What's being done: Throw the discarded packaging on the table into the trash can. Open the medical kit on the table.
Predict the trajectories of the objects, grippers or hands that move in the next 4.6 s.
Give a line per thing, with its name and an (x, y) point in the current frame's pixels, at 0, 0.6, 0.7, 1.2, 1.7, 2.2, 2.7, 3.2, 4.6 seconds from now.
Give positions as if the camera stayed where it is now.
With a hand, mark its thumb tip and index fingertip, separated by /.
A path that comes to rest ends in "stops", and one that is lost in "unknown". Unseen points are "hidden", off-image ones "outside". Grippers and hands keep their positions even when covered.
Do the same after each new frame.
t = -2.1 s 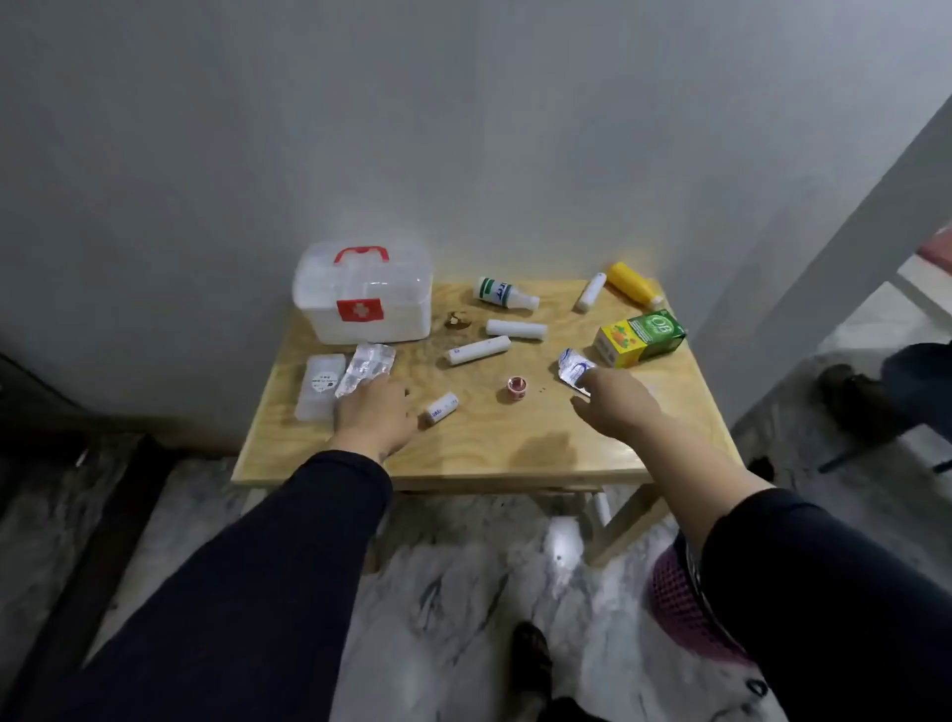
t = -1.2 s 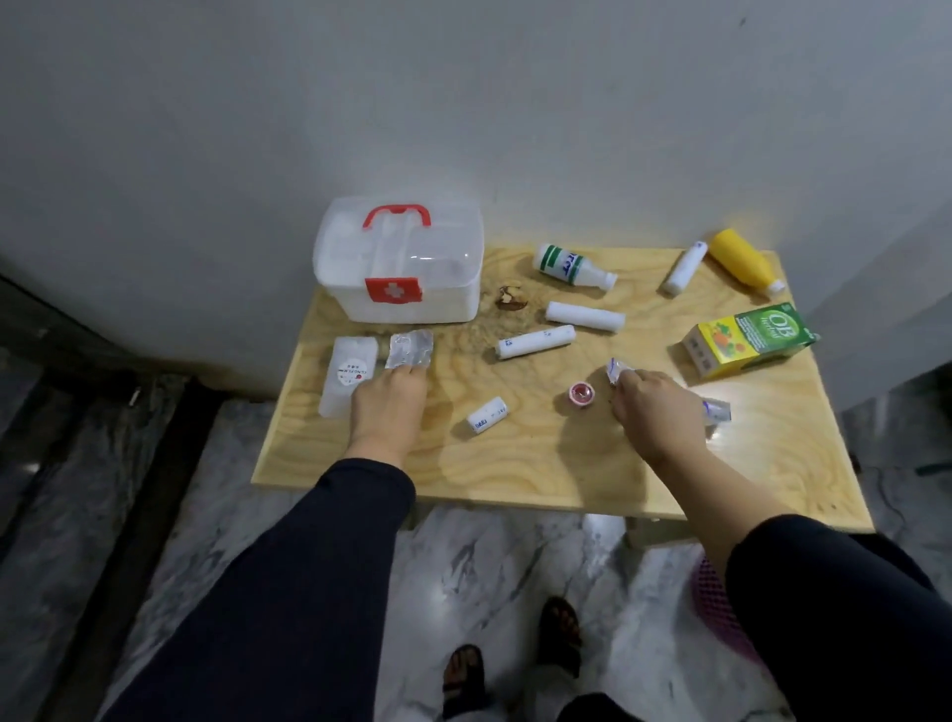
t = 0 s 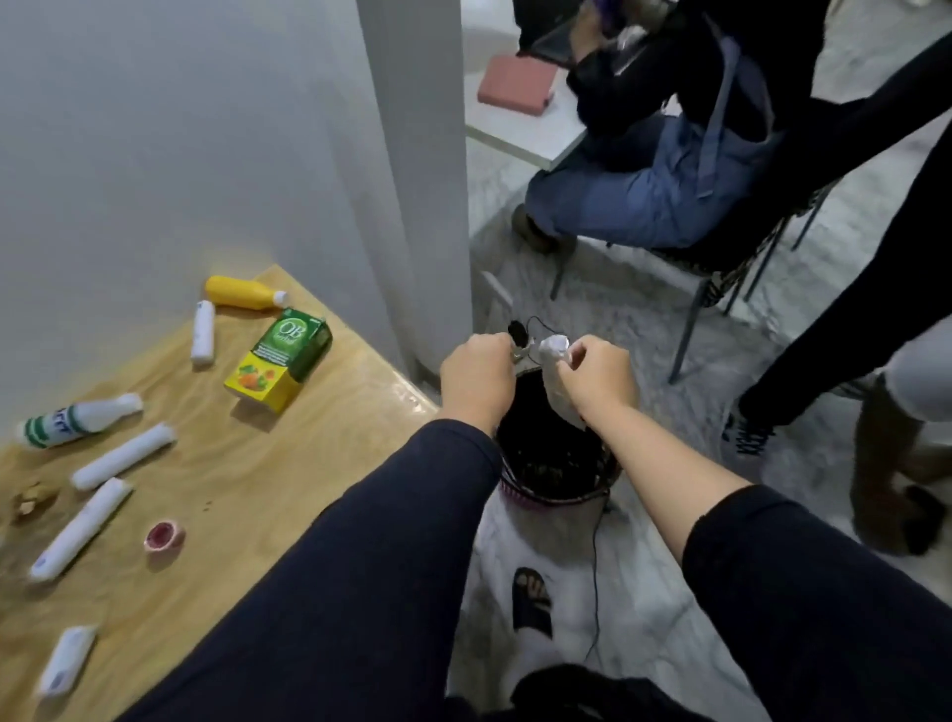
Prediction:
silver foil blister pack: (522, 353) (506, 428) (504, 440) (490, 506) hidden hidden hidden hidden hidden
silver and blue pill packaging: (558, 372) (560, 430) (557, 439) (548, 457) stops
left hand: (492, 354)/(504, 351) (528, 383)/(535, 374) (522, 383)/(527, 374) (367, 411)/(368, 386) outside outside outside outside outside
right hand: (566, 360)/(565, 366) (580, 392)/(583, 382) (571, 390)/(575, 379) (430, 417)/(439, 386) (19, 624)/(23, 553) outside outside outside outside

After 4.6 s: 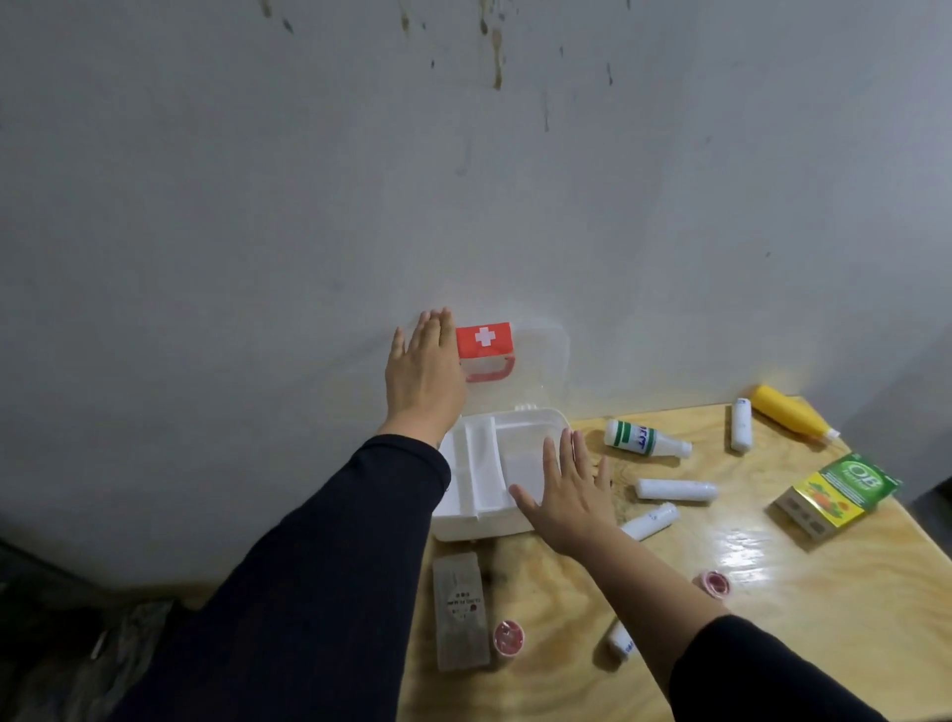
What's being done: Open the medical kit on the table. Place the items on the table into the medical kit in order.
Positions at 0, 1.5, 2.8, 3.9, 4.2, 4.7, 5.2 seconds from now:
green and yellow medicine box: (837, 496) (832, 493) (585, 423) (509, 458) (511, 466) (515, 474) (515, 474)
left hand: (439, 351)/(436, 298) (780, 500)/(768, 474) (535, 471)/(507, 438) (490, 503)/(454, 466) (491, 504)/(451, 468) (439, 612)/(424, 570) (389, 663)/(383, 613)
right hand: (511, 480)/(552, 431) (896, 506)/(855, 461) (619, 432)/(604, 374) (521, 471)/(515, 437) (525, 475)/(513, 445) (493, 575)/(495, 551) (427, 638)/(491, 585)

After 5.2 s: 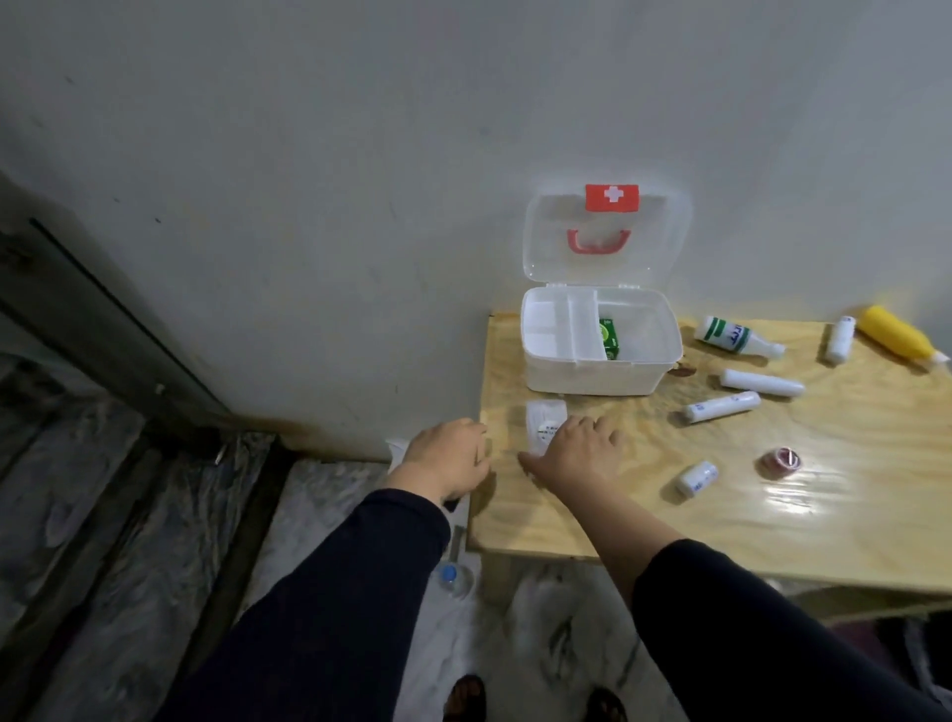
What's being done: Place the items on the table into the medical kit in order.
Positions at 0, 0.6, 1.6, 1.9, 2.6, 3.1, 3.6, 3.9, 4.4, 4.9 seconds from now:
translucent plastic case: (546, 429) (598, 383) (608, 323) stops
white bottle with green label: (738, 338) (738, 338) (738, 338) (738, 338) (738, 338) (744, 331) (756, 281) (675, 280) (644, 312) (644, 312)
left hand: (494, 454)/(487, 424) (522, 375)/(523, 355) (596, 357)/(563, 334) (595, 359)/(557, 332) (741, 316)/(729, 310) (744, 343)/(732, 331) (679, 304)/(679, 282) (629, 329)/(618, 309) (622, 309)/(623, 294) (820, 306)/(809, 294)
right hand: (522, 448)/(577, 424) (595, 422)/(631, 384) (612, 333)/(605, 306) (601, 333)/(596, 301) (787, 339)/(781, 323) (781, 345)/(780, 332) (770, 252)/(771, 236) (689, 257)/(690, 240) (666, 298)/(664, 269) (875, 329)/(864, 314)

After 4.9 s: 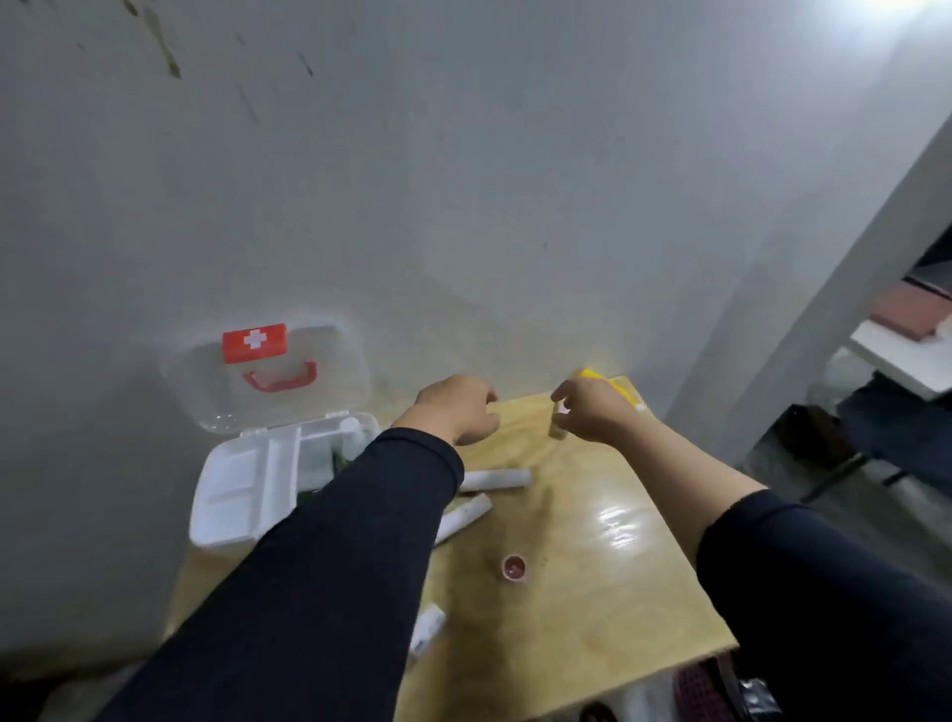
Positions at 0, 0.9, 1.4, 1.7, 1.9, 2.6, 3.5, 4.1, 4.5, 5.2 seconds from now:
yellow bottle with white cap: (620, 389) (608, 390) (588, 385) (485, 397) (408, 417) (358, 478) stops
white gauze roll: (559, 417) (559, 417) (559, 417) (559, 417) (559, 417) (559, 417) (559, 417) (531, 414) (472, 471) (382, 367)
white gauze roll: (495, 479) (495, 479) (495, 479) (495, 479) (495, 479) (495, 479) (495, 479) (495, 479) (474, 482) (378, 397)
left hand: (496, 409)/(497, 391) (591, 432)/(579, 420) (555, 421)/(539, 405) (430, 444)/(418, 424) (352, 474)/(335, 448) (323, 498)/(301, 476) (481, 404)/(482, 392) (483, 409)/(476, 398) (465, 414)/(453, 401) (329, 414)/(324, 385)
right hand: (556, 415)/(552, 397) (641, 404)/(635, 393) (599, 362)/(588, 339) (492, 365)/(483, 342) (410, 385)/(405, 358) (356, 460)/(352, 436) (561, 397)/(570, 405) (519, 395)/(530, 404) (482, 469)/(475, 465) (374, 392)/(382, 383)

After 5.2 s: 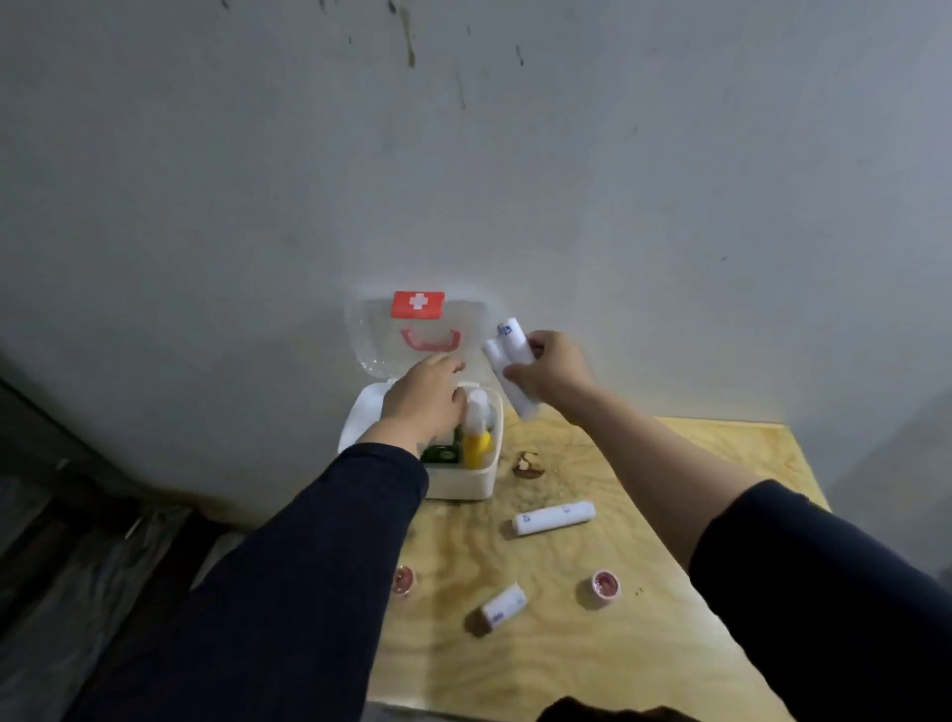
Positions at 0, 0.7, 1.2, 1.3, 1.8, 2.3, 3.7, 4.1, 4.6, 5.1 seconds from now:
white gauze roll: (518, 350) (442, 415) (440, 427) (440, 429) (438, 441) stops
white gauze roll: (507, 377) (432, 422) (432, 432) (432, 434) (433, 444) stops
long white gauze roll with print: (553, 517) (553, 517) (553, 517) (553, 517) (553, 517) (508, 546) (416, 415) (409, 429) (408, 425) (408, 420)
short white gauze roll: (504, 604) (504, 604) (504, 604) (504, 604) (504, 604) (504, 604) (405, 382) (396, 397) (382, 431) hidden
left hand: (460, 381)/(462, 354) (409, 458)/(392, 431) (407, 457)/(386, 439) (406, 457)/(384, 438) (409, 456)/(392, 424) (409, 458)/(391, 421) (377, 453)/(350, 406) (376, 450)/(350, 402) (377, 453)/(352, 407) (388, 429)/(389, 398)
right hand: (505, 371)/(513, 364) (430, 436)/(440, 403) (424, 436)/(431, 401) (424, 431)/(431, 397) (529, 506)/(512, 478) (489, 557)/(466, 545) (387, 382)/(396, 364) (381, 397)/(393, 387) (370, 416)/(384, 415) (442, 425)/(447, 422)

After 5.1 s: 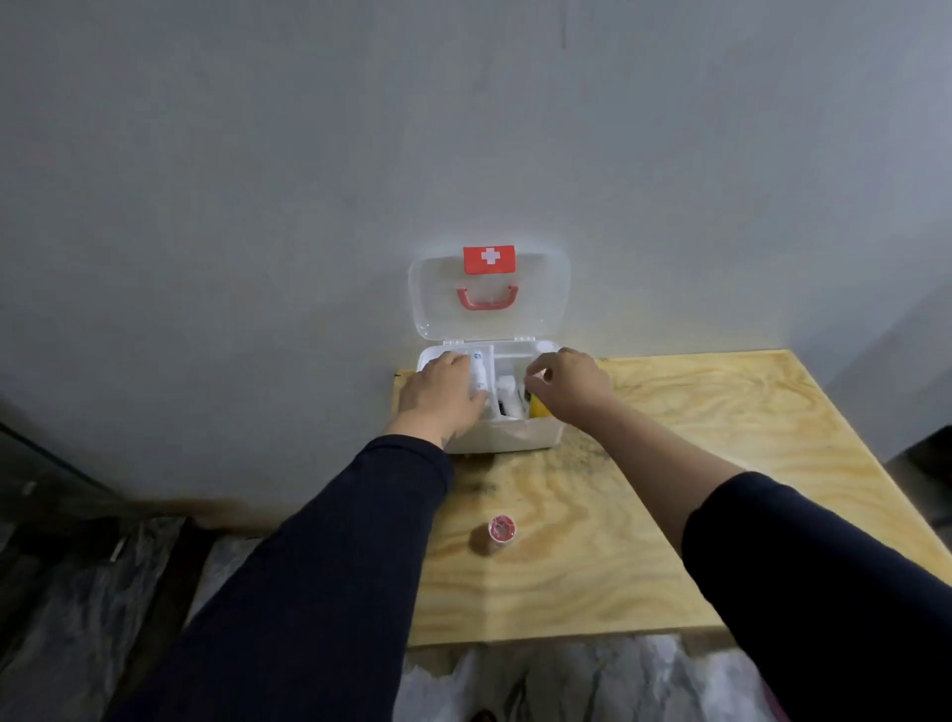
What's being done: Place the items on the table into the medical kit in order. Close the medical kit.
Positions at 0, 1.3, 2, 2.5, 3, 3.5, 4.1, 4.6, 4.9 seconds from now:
white medical kit with clear lid: (491, 357) (491, 357) (491, 357) (491, 357) (491, 357) (488, 352) (487, 368) (495, 383) (495, 379)
small red and white tape roll: hidden (522, 525) (472, 364) (450, 355) (451, 357) (452, 359) (452, 359) hidden hidden
small red and white tape roll: (501, 530) (507, 527) (462, 372) (449, 363) (435, 367) (436, 373) (436, 373) hidden hidden
left hand: (482, 385)/(467, 356) (494, 505)/(486, 476) (441, 406)/(417, 371) (459, 406)/(422, 364) (461, 410)/(422, 368) (458, 408)/(420, 366) (439, 326)/(389, 286) (490, 381)/(471, 343) (491, 393)/(470, 344)
right hand: (531, 375)/(528, 374) (513, 527)/(505, 513) (458, 373)/(454, 357) (447, 362)/(446, 345) (428, 368)/(439, 363) (481, 288)/(479, 252) (515, 324)/(502, 300) (522, 432)/(507, 405) (520, 410)/(521, 379)

